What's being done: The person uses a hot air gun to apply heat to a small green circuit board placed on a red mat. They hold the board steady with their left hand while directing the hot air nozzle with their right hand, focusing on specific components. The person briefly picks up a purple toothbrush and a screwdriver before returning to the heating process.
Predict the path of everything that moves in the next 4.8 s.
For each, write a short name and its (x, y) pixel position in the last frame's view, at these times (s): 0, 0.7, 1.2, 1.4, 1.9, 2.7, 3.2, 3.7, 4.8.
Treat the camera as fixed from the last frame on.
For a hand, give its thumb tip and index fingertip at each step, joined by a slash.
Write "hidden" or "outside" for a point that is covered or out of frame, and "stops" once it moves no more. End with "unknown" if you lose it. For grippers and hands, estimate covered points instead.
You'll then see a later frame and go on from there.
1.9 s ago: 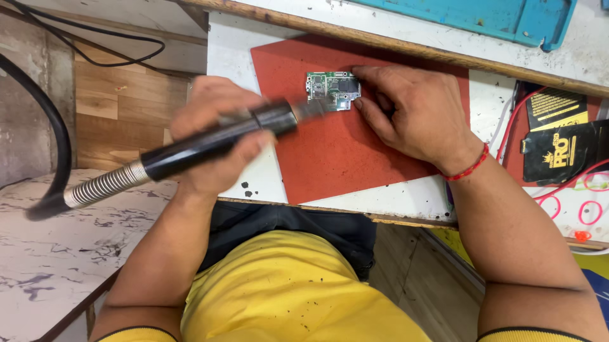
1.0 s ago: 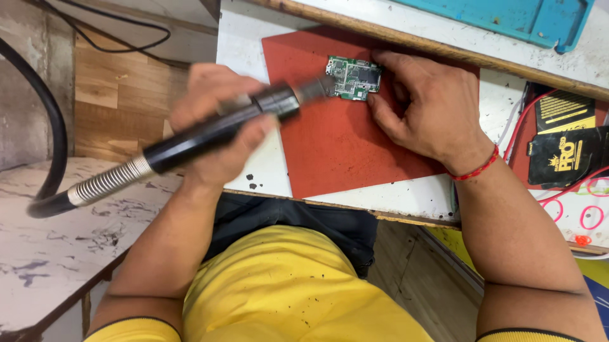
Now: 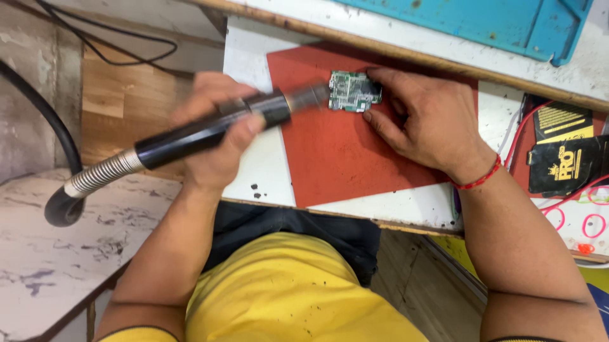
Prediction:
black hot air gun: (205, 132) (213, 138) (215, 148) (212, 143) (212, 143) (209, 125) (211, 128) (206, 137) (205, 128)
left hand: (257, 125)/(247, 103) (277, 128)/(264, 104) (276, 134)/(263, 106) (275, 128)/(259, 95) (273, 129)/(260, 101) (266, 112)/(253, 90) (270, 115)/(256, 96) (272, 123)/(259, 104) (254, 110)/(242, 89)
right hand: (369, 113)/(370, 72) (370, 114)/(372, 73) (371, 115)/(367, 76) (379, 109)/(371, 75) (381, 101)/(380, 72) (379, 96)/(382, 71) (378, 98)/(381, 70) (379, 102)/(379, 71) (379, 94)/(381, 66)

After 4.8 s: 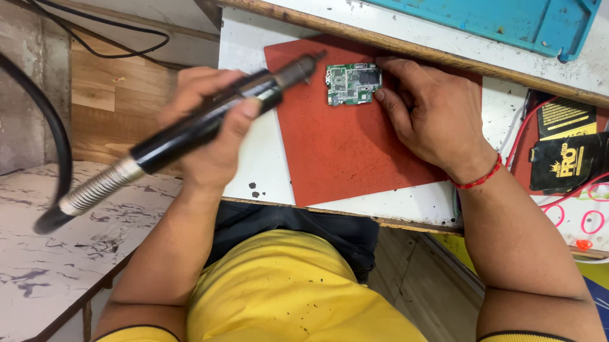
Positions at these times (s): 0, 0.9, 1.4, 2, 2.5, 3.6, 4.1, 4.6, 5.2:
black hot air gun: (198, 127) (206, 128) (203, 126) (209, 144) (206, 141) (213, 128) (202, 133) (217, 145) (220, 132)
small green circuit board: (353, 84) (356, 82) (354, 82) (351, 83) (350, 80) (345, 84) (349, 79) (341, 79) (334, 91)
left hand: (249, 108)/(236, 86) (271, 112)/(256, 94) (275, 119)/(260, 89) (278, 139)/(266, 108) (273, 129)/(259, 97) (284, 127)/(268, 92) (269, 119)/(252, 88) (289, 150)/(276, 112) (290, 132)/(273, 95)
right hand: (378, 91)/(381, 61) (380, 93)/(383, 62) (379, 93)/(382, 62) (377, 96)/(379, 65) (376, 91)/(380, 65) (371, 96)/(374, 73) (376, 92)/(379, 68) (370, 92)/(373, 68) (360, 101)/(362, 68)

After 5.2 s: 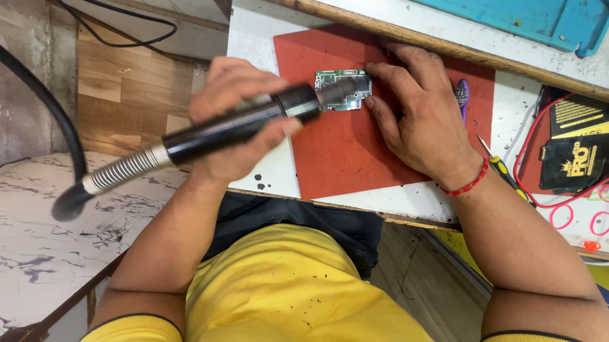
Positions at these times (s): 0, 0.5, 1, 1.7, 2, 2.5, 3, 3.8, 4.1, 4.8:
black hot air gun: (228, 129) (237, 141) (232, 133) (217, 131) (212, 128) (213, 126) (212, 115) (214, 129) (221, 136) (214, 133)
small green circuit board: (344, 89) (343, 90) (347, 87) (356, 76) (358, 75) (352, 88) (351, 89) (362, 82) stops
left hand: (299, 130)/(283, 93) (308, 138)/(289, 100) (301, 129)/(281, 90) (279, 116)/(266, 91) (275, 112)/(259, 86) (277, 114)/(262, 91) (279, 110)/(261, 78) (276, 113)/(266, 88) (287, 126)/(271, 96) (276, 117)/(263, 90)

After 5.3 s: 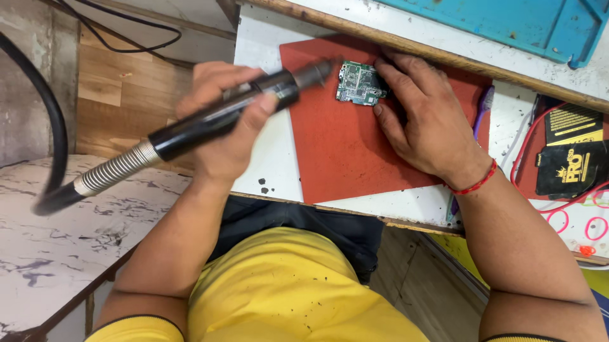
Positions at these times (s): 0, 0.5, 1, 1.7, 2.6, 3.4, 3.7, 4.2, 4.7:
black hot air gun: (214, 121) (219, 122) (210, 132) (232, 137) (220, 151) (208, 137) (205, 135) (224, 132) (226, 132)
small green circuit board: (363, 84) (361, 85) (353, 90) (345, 97) (349, 111) (355, 109) (358, 106) (365, 98) (368, 90)
left hand: (270, 105)/(255, 81) (288, 118)/(271, 92) (271, 121)/(256, 100) (301, 138)/(288, 105) (278, 152)/(273, 127) (272, 140)/(261, 119) (265, 130)/(254, 104) (288, 130)/(281, 111) (281, 117)/(273, 94)
right hand: (379, 108)/(379, 63) (375, 109)/(378, 63) (375, 101)/(378, 69) (375, 113)/(368, 78) (354, 139)/(363, 93) (368, 135)/(372, 95) (371, 130)/(373, 88) (376, 120)/(380, 82) (385, 110)/(372, 67)

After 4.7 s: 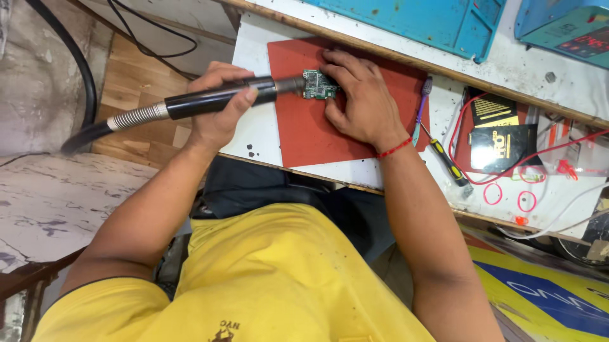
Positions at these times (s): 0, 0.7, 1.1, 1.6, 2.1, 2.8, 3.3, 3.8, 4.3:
black hot air gun: (211, 101) (195, 103) (195, 96) (194, 86) (235, 66) (208, 83) (196, 85) (192, 72) (192, 51)
small green circuit board: (321, 85) (310, 88) (311, 96) (308, 94) (314, 95) (308, 97) stops
left hand: (253, 93)/(249, 78) (243, 105)/(235, 85) (242, 103)/(245, 87) (237, 83)/(245, 63) (293, 87)/(284, 82) (263, 89)/(256, 80) (259, 80)/(258, 68) (256, 69)/(249, 60) (255, 42)/(244, 34)
right hand: (333, 101)/(323, 68) (324, 105)/(321, 70) (323, 114)/(324, 80) (320, 115)/(332, 80) (322, 122)/(329, 88) (324, 112)/(327, 88) stops

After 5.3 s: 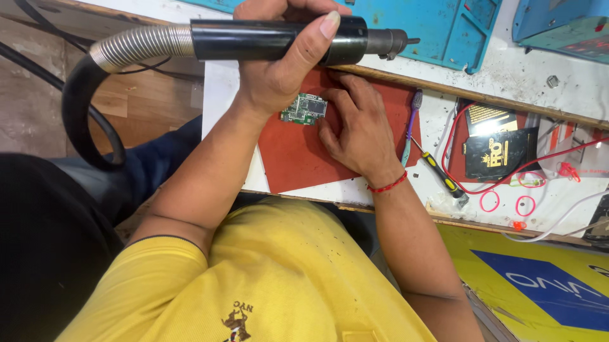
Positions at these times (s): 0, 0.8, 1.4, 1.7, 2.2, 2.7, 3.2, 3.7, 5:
black hot air gun: (257, 40) (237, 54) (181, 122) (184, 138) (190, 122) (192, 108) (215, 109) (215, 106) (186, 111)
left hand: (329, 21)/(336, 16) (301, 32)/(304, 24) (241, 104)/(237, 98) (243, 115)/(242, 102) (253, 116)/(246, 99) (256, 104)/(253, 92) (271, 108)/(264, 94) (277, 97)/(273, 85) (252, 99)/(247, 87)

